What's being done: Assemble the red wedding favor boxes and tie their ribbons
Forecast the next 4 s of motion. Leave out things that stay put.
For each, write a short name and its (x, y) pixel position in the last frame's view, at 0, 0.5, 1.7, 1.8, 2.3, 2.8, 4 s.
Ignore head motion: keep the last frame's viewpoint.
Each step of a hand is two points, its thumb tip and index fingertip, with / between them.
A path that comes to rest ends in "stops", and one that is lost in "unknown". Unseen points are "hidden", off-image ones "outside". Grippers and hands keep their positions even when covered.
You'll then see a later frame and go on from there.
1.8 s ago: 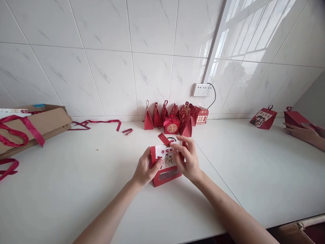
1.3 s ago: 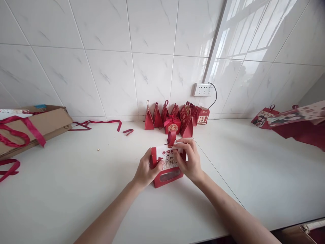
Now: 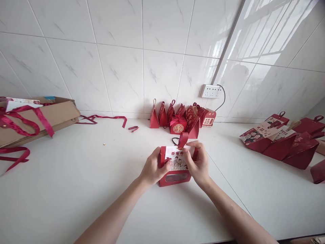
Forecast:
red window favor box with white family-print flap: (174, 165) (174, 166) (177, 166) (177, 166) (193, 158) (212, 135) (204, 123)
left hand: (171, 160)/(168, 157) (171, 160)/(168, 157) (171, 160)/(169, 156) (170, 160)/(168, 155) (172, 165)/(171, 155) (171, 170)/(176, 170) (172, 169)/(175, 170)
right hand: (185, 148)/(186, 148) (185, 147)/(186, 148) (183, 149)/(184, 150) (183, 148)/(185, 147) (200, 157)/(198, 148) (212, 136)/(218, 137) (273, 143)/(277, 142)

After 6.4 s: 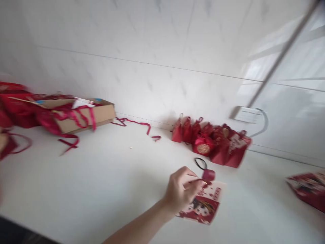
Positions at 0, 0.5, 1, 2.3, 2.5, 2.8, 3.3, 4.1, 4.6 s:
red favor box with large cartoon couple faces: (201, 202) (207, 196) (202, 198) (208, 209) (207, 205) (206, 199) (202, 201) (198, 203) (197, 200)
red favor box with bride and groom print: hidden hidden (305, 187) (189, 152) stops
left hand: (202, 181)/(195, 184) (200, 179)/(195, 184) (201, 178)/(195, 183) (200, 178)/(203, 164) (202, 177)/(206, 170) (199, 177)/(207, 181) (199, 180)/(206, 176) (201, 181)/(200, 169) (199, 182)/(214, 185)

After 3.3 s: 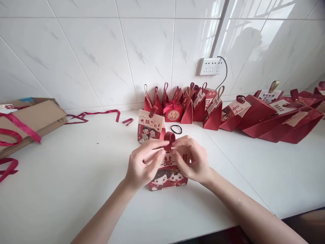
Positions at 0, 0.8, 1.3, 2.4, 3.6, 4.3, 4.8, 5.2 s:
red favor box with large cartoon couple faces: (168, 169) (164, 173) (163, 171) (162, 173) stops
left hand: (164, 151)/(169, 144) (164, 151)/(161, 140) (163, 153)/(174, 152) (160, 154)/(166, 138) (166, 150)/(164, 137) (163, 153)/(172, 153) (159, 152)/(171, 147) (161, 155)/(172, 146)
right hand: (176, 151)/(174, 148) (167, 153)/(171, 149) (168, 153)/(173, 153) (171, 155)/(170, 152) (172, 154)/(176, 152) (171, 156)/(172, 155) (172, 155)/(168, 158) (172, 153)/(171, 153)

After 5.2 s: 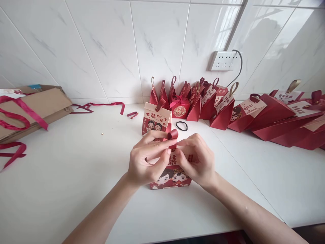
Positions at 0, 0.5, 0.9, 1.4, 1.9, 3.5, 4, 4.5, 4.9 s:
red favor box with large cartoon couple faces: (170, 169) (171, 170) (171, 169) (167, 164) (179, 151) hidden (33, 151) stops
red favor box with bride and groom print: (156, 120) (156, 120) (156, 120) (156, 120) (156, 120) (156, 120) (159, 126) (172, 159) (170, 164)
left hand: (167, 150)/(181, 141) (168, 149)/(181, 140) (170, 150)/(181, 140) (159, 139)/(161, 127) (176, 151)/(176, 136) unknown
right hand: (178, 149)/(178, 149) (177, 149)/(179, 149) (178, 148)/(177, 146) (181, 147)/(179, 141) (201, 128)/(197, 130) (168, 152)/(163, 152) (174, 140)/(175, 131) (180, 144)/(182, 133) (177, 148)/(177, 149)

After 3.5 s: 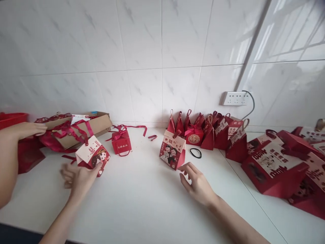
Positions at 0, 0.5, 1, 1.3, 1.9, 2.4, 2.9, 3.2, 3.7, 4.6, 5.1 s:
red favor box with bride and groom print: (172, 150) (176, 150) (186, 178) (184, 181) (187, 183) (187, 184) (188, 184) (186, 185) (192, 170) (108, 156) (109, 155)
red window favor box with white family-print flap: (272, 166) (272, 166) (272, 166) (272, 166) (272, 166) (272, 166) (272, 166) (272, 166) (272, 166) (272, 166) (264, 165)
right hand: (183, 175)/(178, 174) (188, 165)/(189, 156) (193, 169)/(195, 159) (190, 172)/(190, 172) (193, 170)/(192, 172) (195, 169)/(193, 170) (193, 170)/(193, 167) (193, 171)/(192, 168) (204, 162)/(210, 150) (187, 170)/(185, 165) (225, 148)/(229, 141)

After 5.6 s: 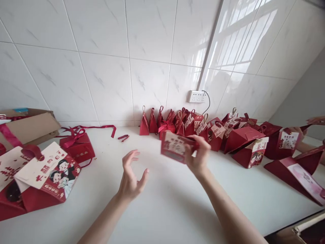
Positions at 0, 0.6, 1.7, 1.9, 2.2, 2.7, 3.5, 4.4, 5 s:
red window favor box with white family-print flap: (177, 147) (155, 185) (156, 194) (156, 194) (158, 196) (160, 197) (157, 198) (135, 166) (103, 162)
left hand: (147, 170)/(136, 153) (146, 166)/(145, 175) (155, 182)/(159, 180) (157, 182)/(158, 180) (160, 188)/(158, 177) (160, 182)/(159, 180) (152, 177)/(162, 170) (122, 164)/(128, 157) (136, 168)/(139, 152)
right hand: (186, 146)/(188, 137) (164, 167)/(167, 160) (167, 174)/(169, 176) (165, 182)/(166, 177) (167, 182)/(166, 180) (170, 177)/(173, 178) (165, 175)/(166, 180) (169, 168)/(174, 152) (158, 172)/(160, 161)

